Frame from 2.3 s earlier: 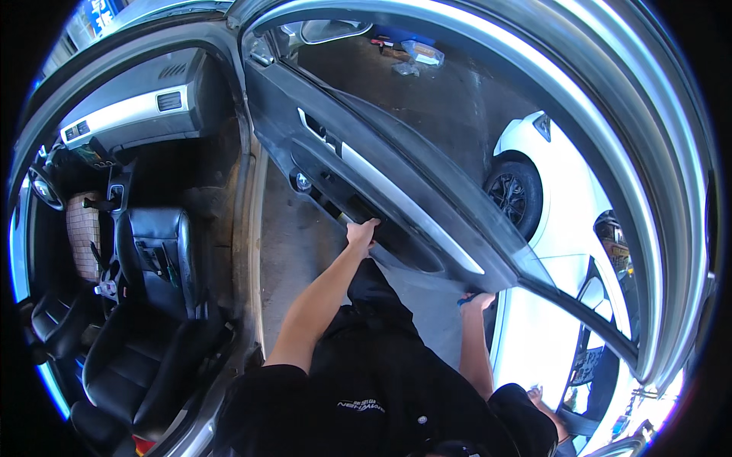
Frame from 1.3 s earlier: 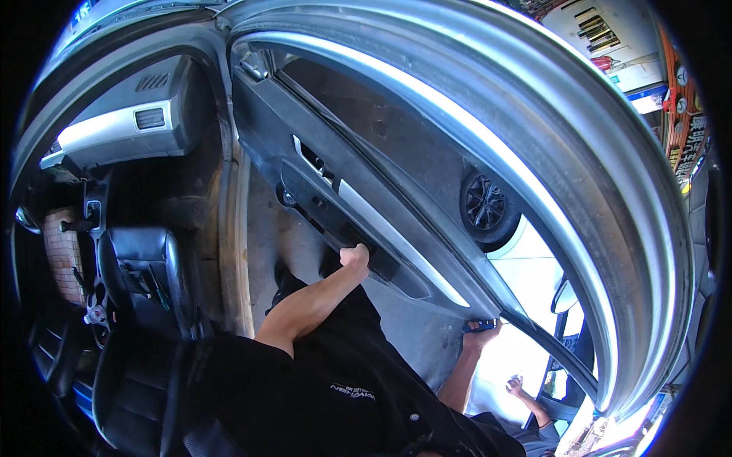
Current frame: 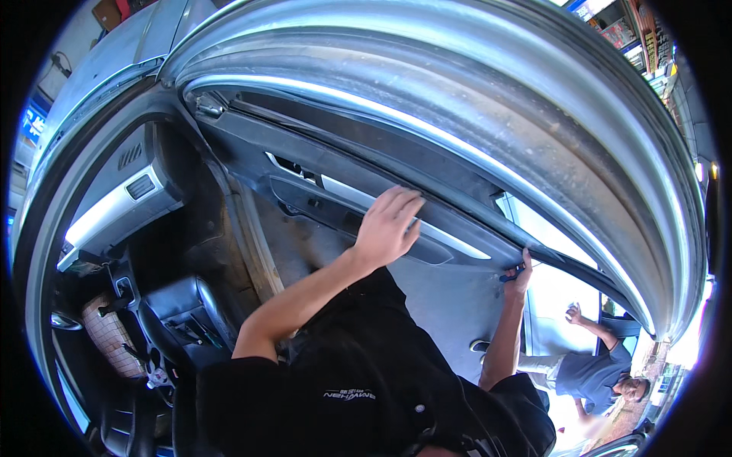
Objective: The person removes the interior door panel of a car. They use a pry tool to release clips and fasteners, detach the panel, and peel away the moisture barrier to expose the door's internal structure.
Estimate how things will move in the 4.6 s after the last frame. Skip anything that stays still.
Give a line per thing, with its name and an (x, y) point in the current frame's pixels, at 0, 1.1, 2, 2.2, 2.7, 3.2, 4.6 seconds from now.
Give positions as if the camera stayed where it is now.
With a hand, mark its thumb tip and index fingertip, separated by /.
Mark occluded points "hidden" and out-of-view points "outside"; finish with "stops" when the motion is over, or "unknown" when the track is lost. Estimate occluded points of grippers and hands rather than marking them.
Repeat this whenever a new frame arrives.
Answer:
dark gray interior door panel: (349, 200) (350, 187) (350, 198) (347, 196) (351, 190) (347, 178) (333, 173)
blue-handled screwdriver: (511, 274) (520, 255) (516, 284) (514, 281) (515, 260) (520, 259) (523, 231)
left hand: (413, 222)/(413, 207) (431, 207)/(434, 176) (427, 228)/(434, 199) (425, 228)/(433, 201) (427, 199)/(429, 188) (439, 200)/(428, 181) (195, 121)/(199, 121)
right hand: (527, 250)/(521, 251) (532, 228)/(529, 239) (527, 262)/(524, 270) (528, 258)/(523, 267) (525, 239)/(521, 242) (527, 239)/(525, 247) (531, 207)/(528, 216)

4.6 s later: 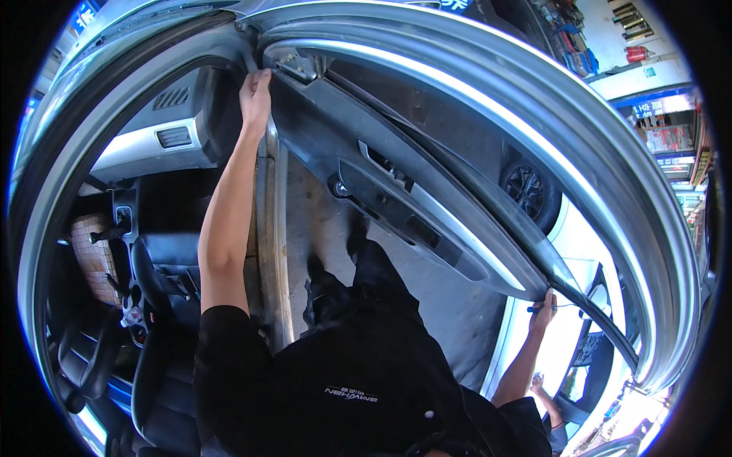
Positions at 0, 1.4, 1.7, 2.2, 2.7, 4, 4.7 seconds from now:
dark gray interior door panel: (400, 194) (379, 172) (384, 174) (388, 182) (417, 190) (410, 203) (438, 196)
blue-handled screwdriver: (536, 307) (541, 308) (540, 307) (538, 306) (537, 306) (529, 313) (548, 290)
left hand: (264, 72)/(267, 72) (263, 130)/(265, 131) (269, 130)/(274, 134) (341, 170)/(343, 176) (384, 170)/(384, 183) (382, 166)/(388, 182) (392, 155)/(398, 176)
right hand: (553, 289)/(546, 295) (568, 288)/(556, 291) (567, 283)/(553, 286) (567, 285)/(549, 290) (567, 284)/(547, 289) (560, 295)/(546, 295) (575, 270)/(560, 270)

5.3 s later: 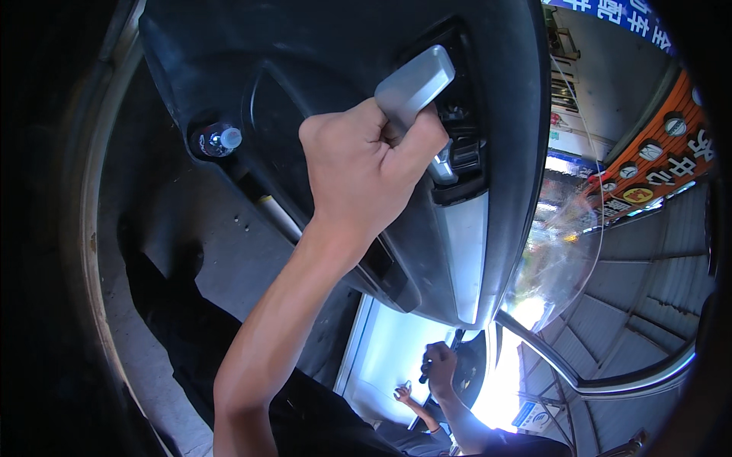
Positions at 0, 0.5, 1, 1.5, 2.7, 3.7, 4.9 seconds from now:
dark gray interior door panel: (389, 217) (389, 217) (389, 217) (389, 217) (389, 217) (431, 280) (390, 280)
blue-handled screwdriver: (427, 366) (482, 312) (477, 316) (470, 307) (447, 332) (462, 314) (452, 330)
silver inner door handle: (414, 97) (413, 72) (414, 66) (382, 99) (411, 46) (436, 91) (436, 91)
left hand: (422, 108)/(412, 131) (426, 93)/(408, 129) (411, 89)/(384, 130) (400, 111)/(389, 160) (392, 62)/(366, 33) (436, 279)/(470, 253) (433, 311)/(446, 266)
right hand: (431, 347)/(427, 353) (462, 317)/(464, 309) (455, 312)/(461, 312) (455, 314)/(460, 301) (439, 323)/(440, 325) (455, 331)/(471, 313) (450, 363)/(447, 335)

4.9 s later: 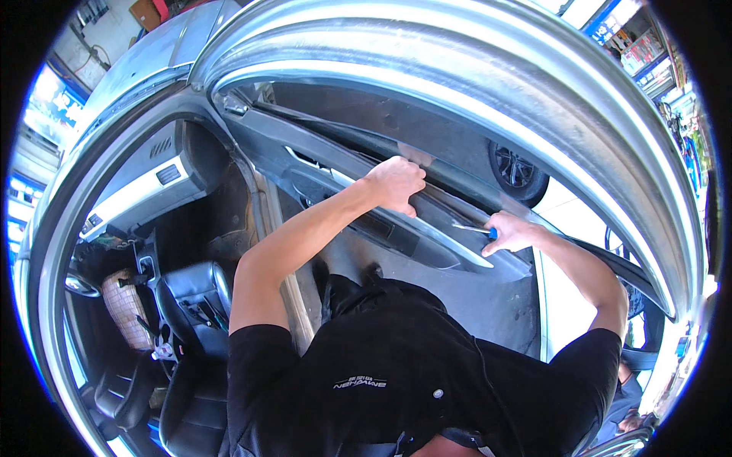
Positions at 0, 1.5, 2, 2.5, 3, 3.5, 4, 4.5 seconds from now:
dark gray interior door panel: (372, 206) (355, 190) (367, 181) (387, 180) (382, 180) (374, 180) (343, 174) (337, 173)
blue-handled screwdriver: (480, 231) (503, 219) (520, 223) (522, 205) (525, 225) (527, 218) (461, 191) (454, 184)
left hand: (412, 214)/(409, 187) (440, 201)/(434, 167) (462, 186)/(451, 172) (461, 161)/(455, 162) (465, 178)/(458, 181) (455, 174)/(446, 176) (454, 169)/(441, 177) (447, 165)/(443, 170)
right hand: (484, 258)/(491, 240) (505, 233)/(518, 225) (513, 235)/(520, 225) (515, 213)/(510, 205) (525, 236)/(511, 224) (518, 233)/(524, 223) (453, 199)/(452, 191) (449, 194)/(452, 185)

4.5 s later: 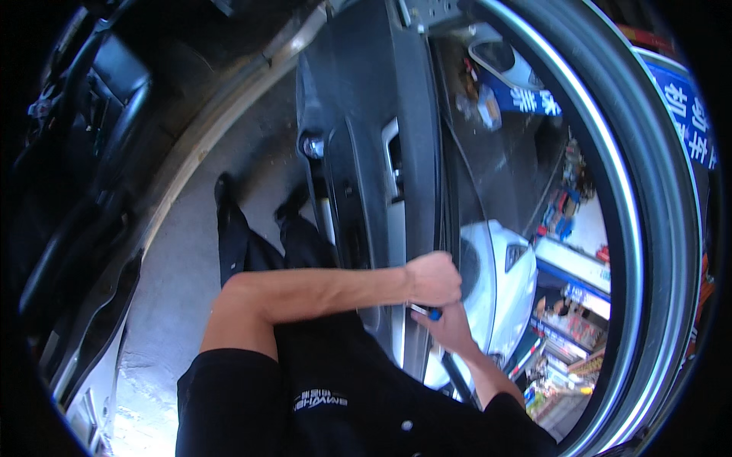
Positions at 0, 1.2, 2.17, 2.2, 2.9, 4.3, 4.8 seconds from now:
dark gray interior door panel: (377, 194) (368, 190) (383, 179) (383, 180) (376, 192) (377, 179) (377, 191)
left hand: (440, 294)/(433, 292) (439, 258)/(443, 252) (338, 11)/(335, 12) (334, 16)/(333, 16) (362, 177)/(353, 168) (306, 54)/(306, 51) (310, 144)/(296, 135)
right hand: (416, 313)/(422, 306) (413, 306)/(426, 309) (419, 307)/(447, 297) stops

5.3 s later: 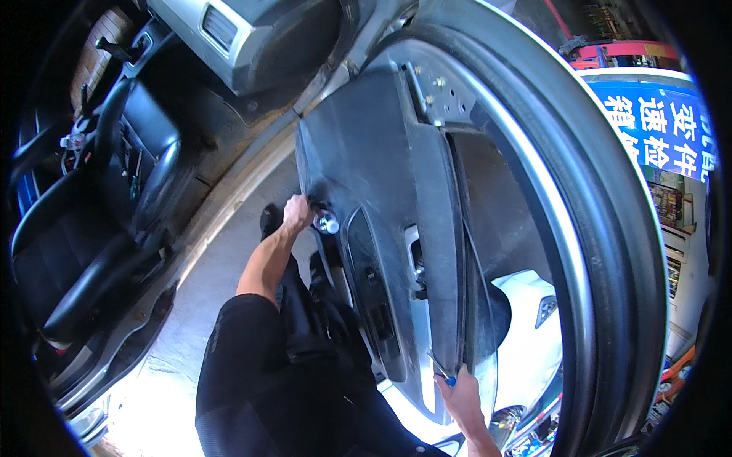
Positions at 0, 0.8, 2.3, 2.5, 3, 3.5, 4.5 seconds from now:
dark gray interior door panel: (398, 251) (401, 252) (354, 268) (344, 275) (343, 288) (336, 272) (314, 235)
blue-handled screwdriver: (444, 372) (439, 376) (403, 394) (390, 402) (392, 404) (433, 370) hidden
left hand: (315, 210)/(310, 208) (350, 111)/(346, 93) (331, 91)/(308, 100) (328, 107)/(311, 110) (365, 343)/(370, 302) (357, 318)/(336, 322) (361, 334)/(345, 337)
right hand: (437, 378)/(456, 374) (430, 380)/(454, 373) (389, 396)/(409, 391) (375, 403)/(395, 399) (372, 405)/(391, 406) (423, 365)/(431, 367) (328, 268)/(327, 280)

